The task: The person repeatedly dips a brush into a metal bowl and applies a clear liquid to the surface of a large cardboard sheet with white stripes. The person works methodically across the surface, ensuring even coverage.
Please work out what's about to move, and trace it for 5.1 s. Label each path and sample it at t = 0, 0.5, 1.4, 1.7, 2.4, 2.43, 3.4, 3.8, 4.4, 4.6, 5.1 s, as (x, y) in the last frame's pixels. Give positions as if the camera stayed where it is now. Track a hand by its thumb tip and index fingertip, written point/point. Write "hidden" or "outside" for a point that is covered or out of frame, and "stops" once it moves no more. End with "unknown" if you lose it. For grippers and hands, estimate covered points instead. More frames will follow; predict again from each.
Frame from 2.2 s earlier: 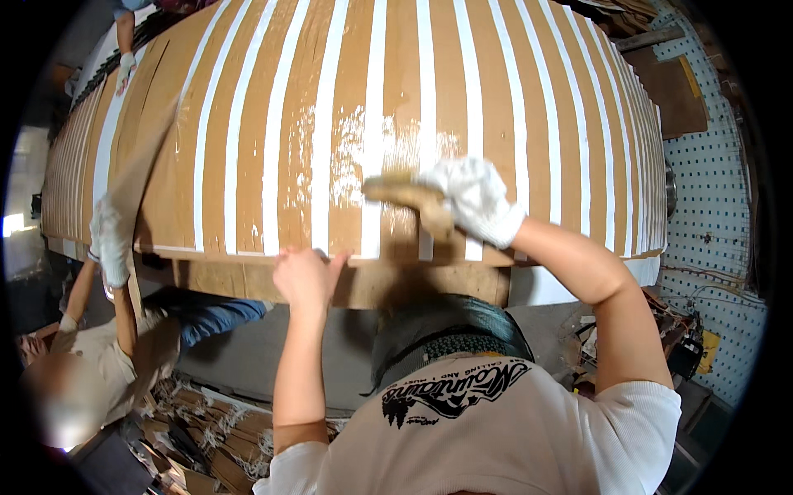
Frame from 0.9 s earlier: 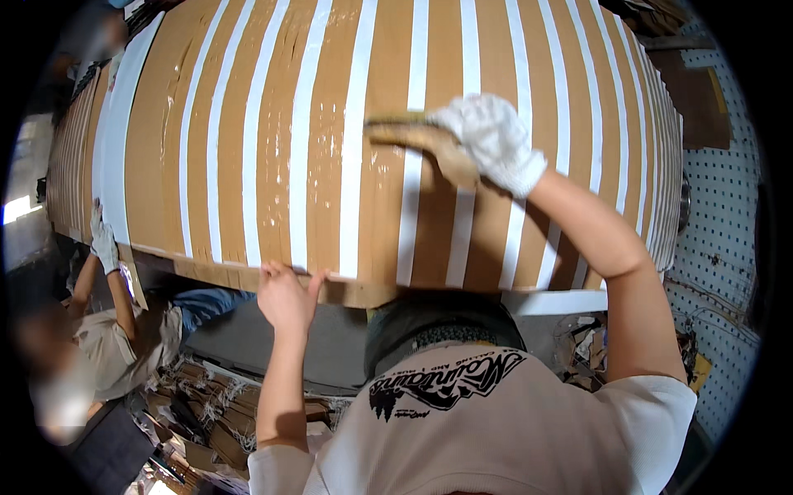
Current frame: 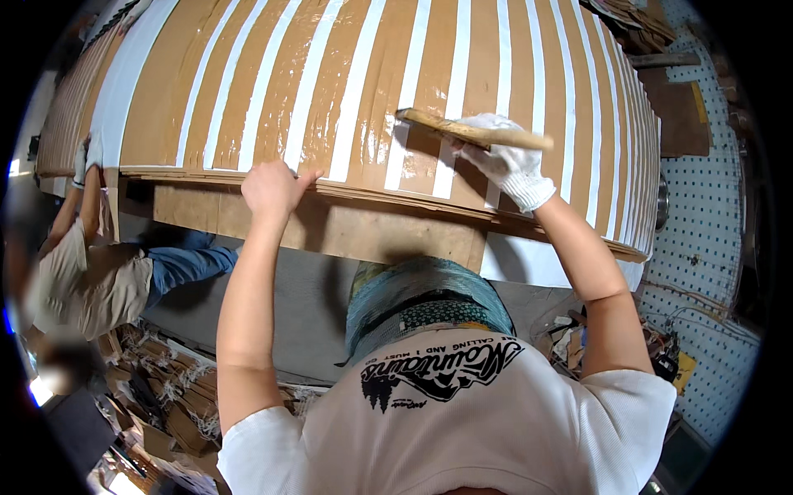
wide wooden brush: (456, 129) (452, 115) outside outside outside outside outside outside outside outside outside
left hand: (321, 173)/(281, 188) (318, 179)/(282, 185) (321, 213)/(267, 196) (313, 220)/(271, 188) (310, 201)/(266, 189) (311, 200)/(267, 190) (323, 195)/(265, 189) (321, 200)/(270, 191) (324, 202)/(267, 192) (329, 202)/(271, 191) (325, 195)/(266, 182)
right hand: (453, 155)/(461, 125) (456, 125)/(460, 108) outside outside outside outside outside outside outside outside outside

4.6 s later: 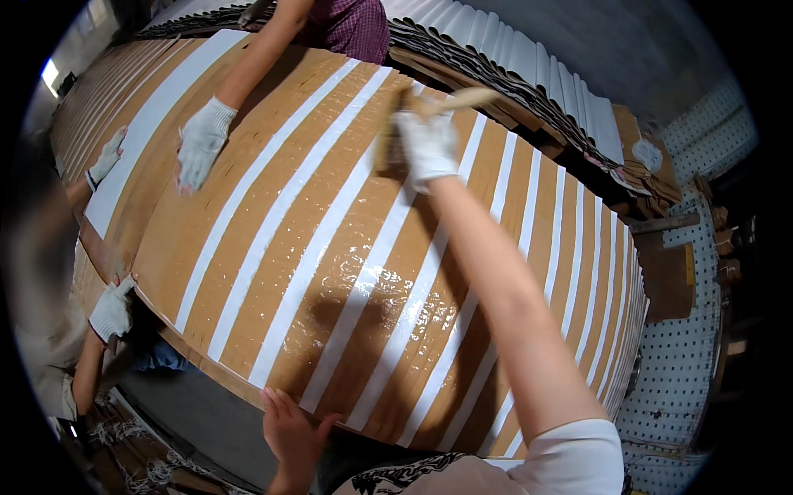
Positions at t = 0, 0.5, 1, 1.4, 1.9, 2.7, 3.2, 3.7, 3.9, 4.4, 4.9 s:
wide wooden brush: (403, 121) (523, 216) (394, 148) (365, 162) (512, 267) (472, 335) (452, 377) (309, 339) (420, 387) (464, 425) (460, 445)
left hand: (335, 420)/(277, 392) (332, 411)/(274, 382) (348, 417)/(289, 390) (343, 411)/(284, 386) (341, 402)/(285, 380) (289, 418)/(277, 394) (255, 392)/(246, 363) (270, 394)/(271, 371) (263, 396)/(264, 372) (328, 429)/(340, 412) (329, 427)/(342, 410)
right hand: (407, 120)/(416, 118) (531, 210)/(538, 205) (392, 141)/(414, 124) (357, 158)/(378, 143) (510, 261)/(521, 247) (478, 341)/(500, 315) (448, 383)/(473, 363) (307, 356)/(308, 347) (409, 402)/(412, 394) (462, 446)/(473, 414) (464, 456)/(458, 442)

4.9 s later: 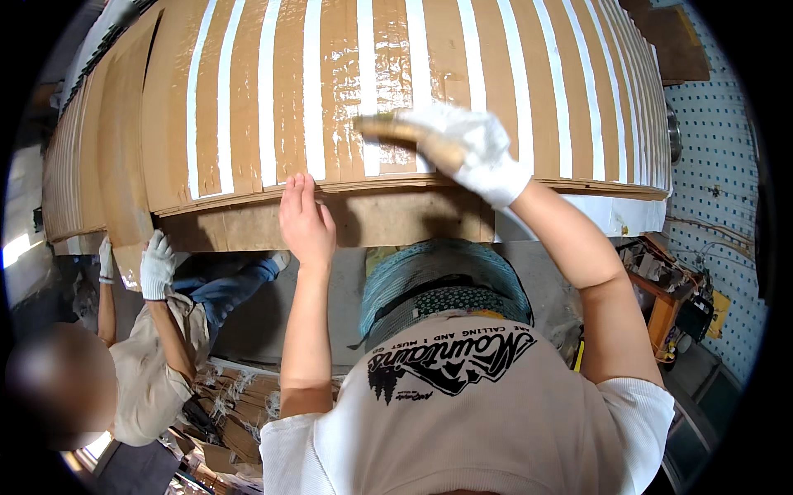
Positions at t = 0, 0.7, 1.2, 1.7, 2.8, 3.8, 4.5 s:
wide wooden brush: (406, 131) (543, 146) (641, 206) (673, 238) (654, 132) (677, 154) (685, 105)
left hand: (312, 206)/(309, 178) (362, 188)/(350, 162) (571, 156)/(562, 154) (670, 140)/(660, 140) (643, 119)/(643, 99) (643, 117)/(642, 101) (635, 243)/(628, 246)
right hand: (423, 145)/(401, 127) (541, 154)/(538, 133) (643, 213)/(642, 202) (679, 245)/(677, 238) (655, 131)/(655, 135) (687, 163)/(682, 162) (704, 114)/(696, 111)

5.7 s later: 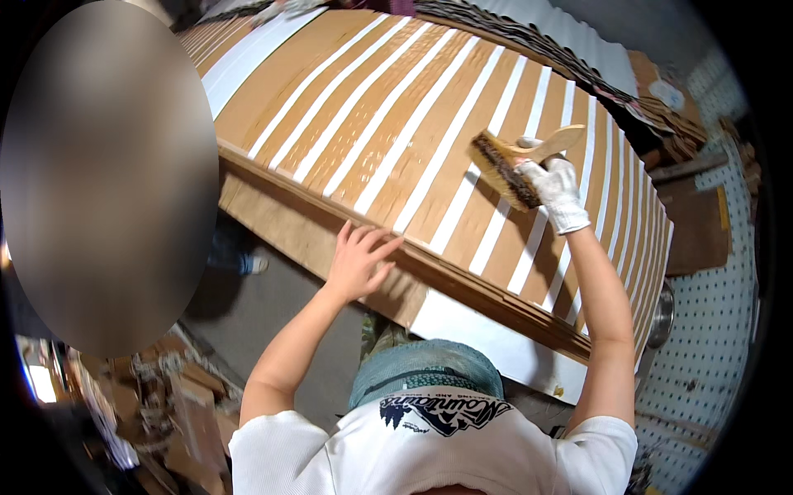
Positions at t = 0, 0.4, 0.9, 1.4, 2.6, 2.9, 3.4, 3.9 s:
wide wooden brush: (511, 163) (421, 148) (486, 64) (469, 66) (433, 208) (468, 196) (488, 139) (519, 56)
left hand: (388, 265)/(400, 241) (369, 255)/(390, 229) (362, 270)/(379, 257) (363, 273)/(379, 258) (347, 210)/(331, 195) (372, 220)/(336, 216) (372, 231)/(335, 216) (357, 251)/(314, 207)
right hand: (521, 164)/(525, 148) (431, 153)/(430, 139) (481, 72)/(505, 76) (476, 79)/(479, 70) (454, 211)/(444, 192) (470, 210)/(467, 197) (494, 150)/(506, 154) (524, 66)/(531, 61)

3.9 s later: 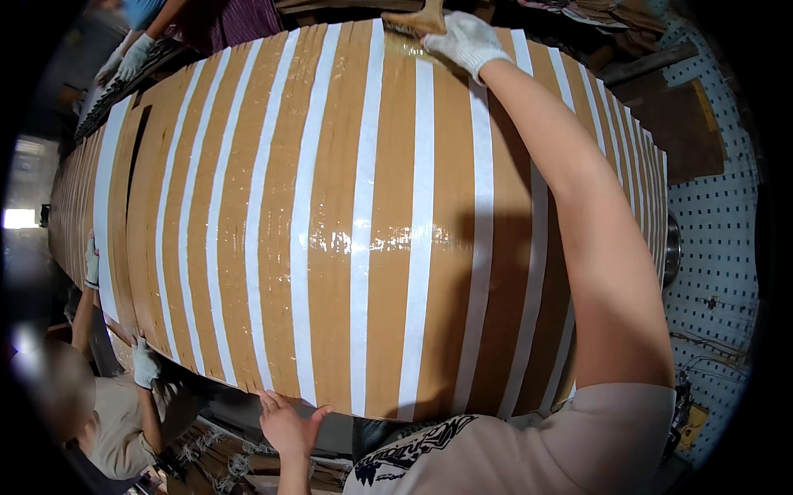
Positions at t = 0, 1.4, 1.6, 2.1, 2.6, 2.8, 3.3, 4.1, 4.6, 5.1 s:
wide wooden brush: (416, 25) (458, 382) (442, 408) (397, 425) (442, 100) (450, 39) (378, 8) outside (315, 38) (571, 93)
left hand: (329, 408)/(263, 387) (330, 388)/(293, 392) (333, 386)/(297, 389) (330, 385)/(296, 378) (328, 397)/(289, 388) (327, 405)/(277, 391) (330, 409)/(270, 386) (341, 404)/(278, 385) (338, 408)/(273, 386) (336, 402)/(268, 386)
right hand: (429, 39)/(439, 24) (452, 404)/(455, 384) (459, 398)/(443, 391) (417, 423)/(398, 405) (453, 124)/(482, 103) (450, 55)/(471, 40) (402, 26)/(418, 13) (294, 7)/outside (306, 38)/(330, 35) (562, 72)/(584, 82)

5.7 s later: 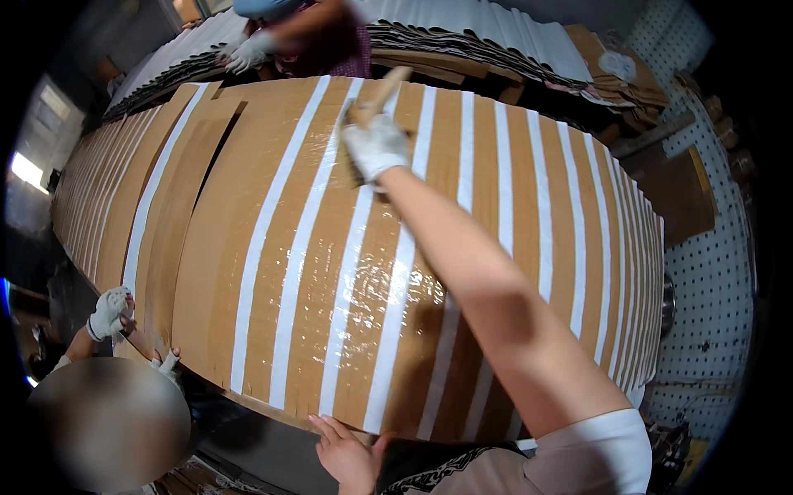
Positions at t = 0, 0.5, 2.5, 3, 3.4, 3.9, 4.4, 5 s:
wide wooden brush: (362, 118) (609, 217) (494, 309) (619, 360) (535, 368) (566, 382) (558, 416) (505, 447)
left hand: (387, 438)/(322, 418) (384, 427)/(315, 411) (383, 423)/(311, 406) (378, 417)/(307, 401) (376, 416)/(307, 400) (427, 447)/(420, 433) (426, 449)/(440, 430) (422, 455)/(434, 434)
right hand: (355, 130)/(373, 130) (604, 200)/(608, 203) (483, 335)/(487, 337) (615, 356)/(624, 345) (532, 379)/(542, 357) (565, 385)/(570, 374) (561, 429)/(556, 413) (513, 454)/(510, 434)

